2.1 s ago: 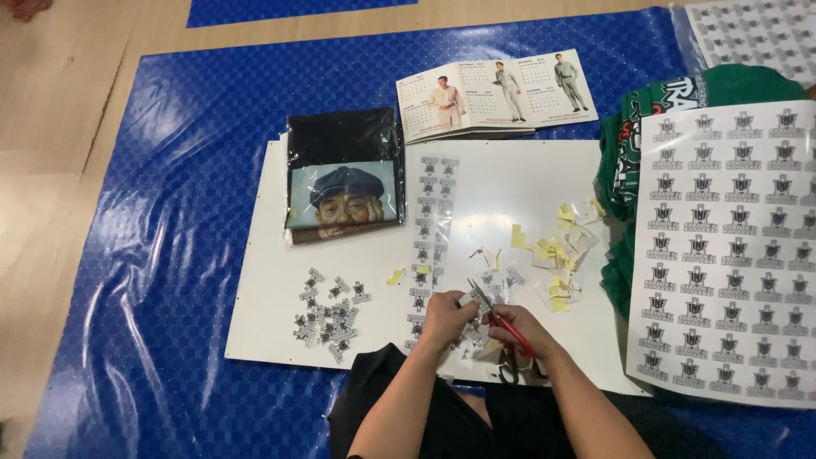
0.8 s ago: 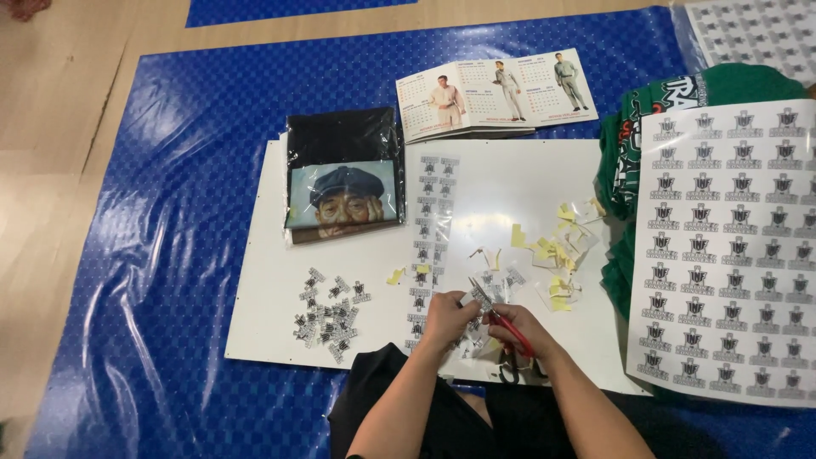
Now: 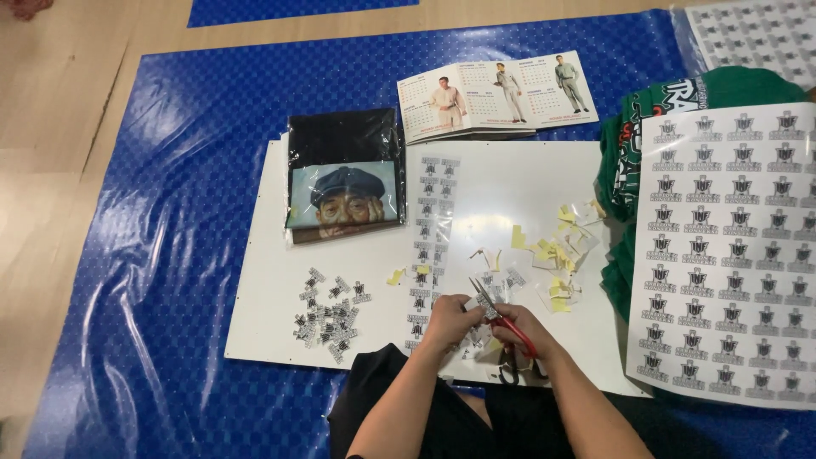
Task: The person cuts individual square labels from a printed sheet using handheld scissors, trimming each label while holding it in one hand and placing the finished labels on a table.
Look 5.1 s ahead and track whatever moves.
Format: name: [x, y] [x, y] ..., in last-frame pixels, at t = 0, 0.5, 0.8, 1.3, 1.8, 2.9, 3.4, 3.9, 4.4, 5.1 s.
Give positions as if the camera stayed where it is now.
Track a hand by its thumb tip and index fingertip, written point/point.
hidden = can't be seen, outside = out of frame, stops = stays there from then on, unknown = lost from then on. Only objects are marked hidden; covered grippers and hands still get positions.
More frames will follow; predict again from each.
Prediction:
left hand: [481, 312]/[480, 317] [478, 308]/[478, 309] [477, 305]/[476, 304] [484, 309]/[484, 314] [484, 310]/[484, 316] [476, 303]/[474, 306] [475, 303]/[474, 306] [476, 304]/[472, 307] [484, 302]/[479, 310] [480, 307]/[463, 315]

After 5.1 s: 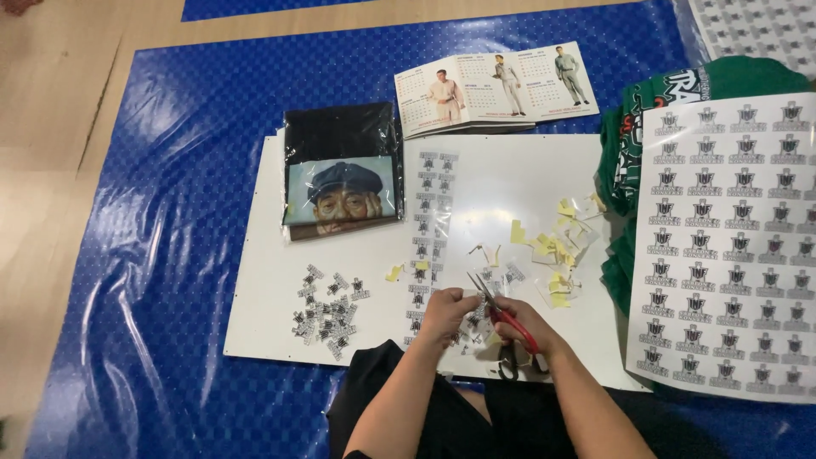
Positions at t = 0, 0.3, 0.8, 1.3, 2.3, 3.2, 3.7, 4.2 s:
left hand: [479, 302]/[462, 310] [477, 305]/[465, 313] [478, 295]/[480, 301] [476, 297]/[476, 304] [474, 297]/[473, 305] [475, 299]/[473, 306] stops

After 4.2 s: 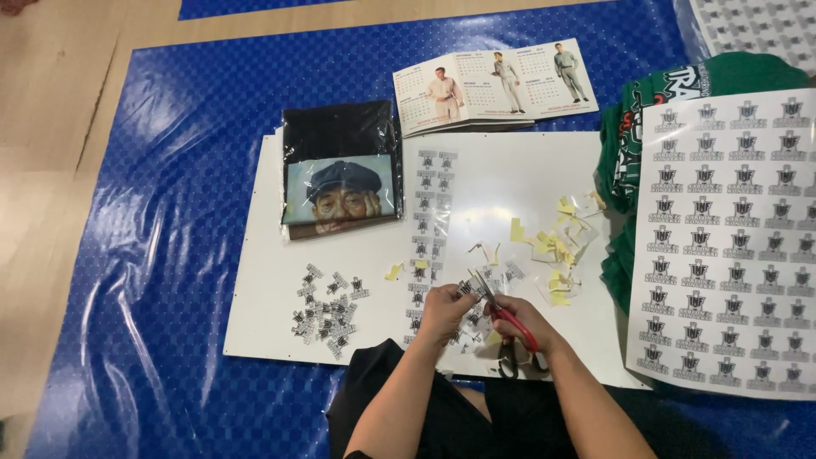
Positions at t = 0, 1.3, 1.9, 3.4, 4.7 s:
left hand: [475, 300]/[468, 309] [480, 288]/[482, 296] [482, 289]/[481, 298] [480, 290]/[472, 307] [487, 296]/[470, 313]

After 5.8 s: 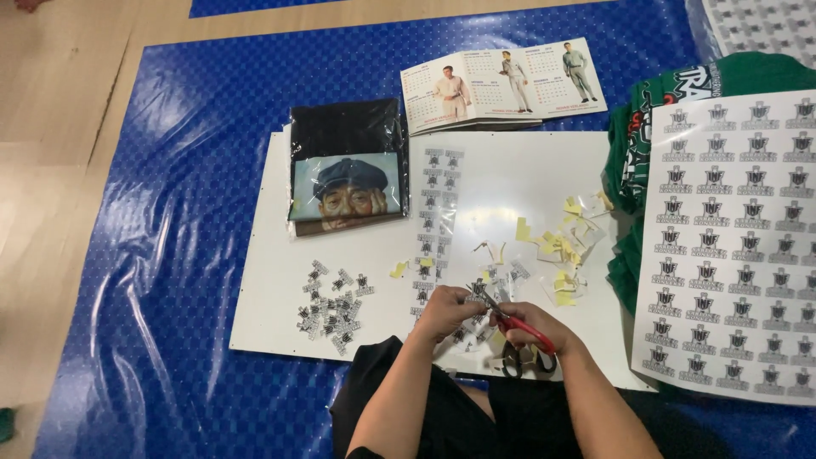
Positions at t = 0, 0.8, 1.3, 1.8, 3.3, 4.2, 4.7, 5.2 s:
left hand: [487, 305]/[466, 317] [485, 300]/[477, 310] [481, 301]/[473, 313] [486, 303]/[478, 314] [492, 310]/[488, 312] [491, 311]/[487, 313] [476, 290]/[478, 298] [480, 291]/[478, 298]
right hand: [503, 339]/[503, 332] [501, 336]/[501, 330] [498, 331]/[490, 322] [496, 330]/[486, 316] [496, 326]/[492, 313] [499, 329]/[491, 313] [496, 329]/[491, 317] [492, 324]/[490, 316]

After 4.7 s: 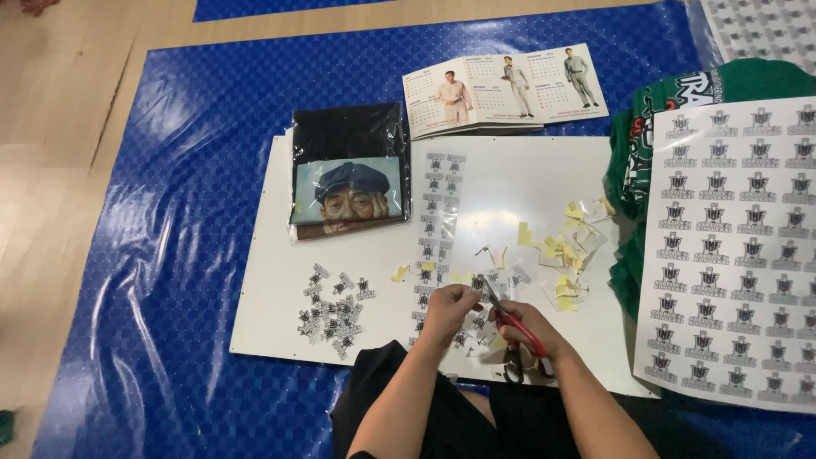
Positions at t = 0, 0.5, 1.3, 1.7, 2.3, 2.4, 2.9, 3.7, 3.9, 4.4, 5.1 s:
left hand: [477, 294]/[479, 302] [482, 294]/[479, 302] [479, 294]/[467, 309] [482, 296]/[469, 311] [484, 301]/[483, 309] [487, 302]/[483, 309] [482, 306]/[479, 314] [484, 309]/[469, 321] [483, 310]/[468, 320] [482, 305]/[479, 313] [478, 303]/[473, 315]

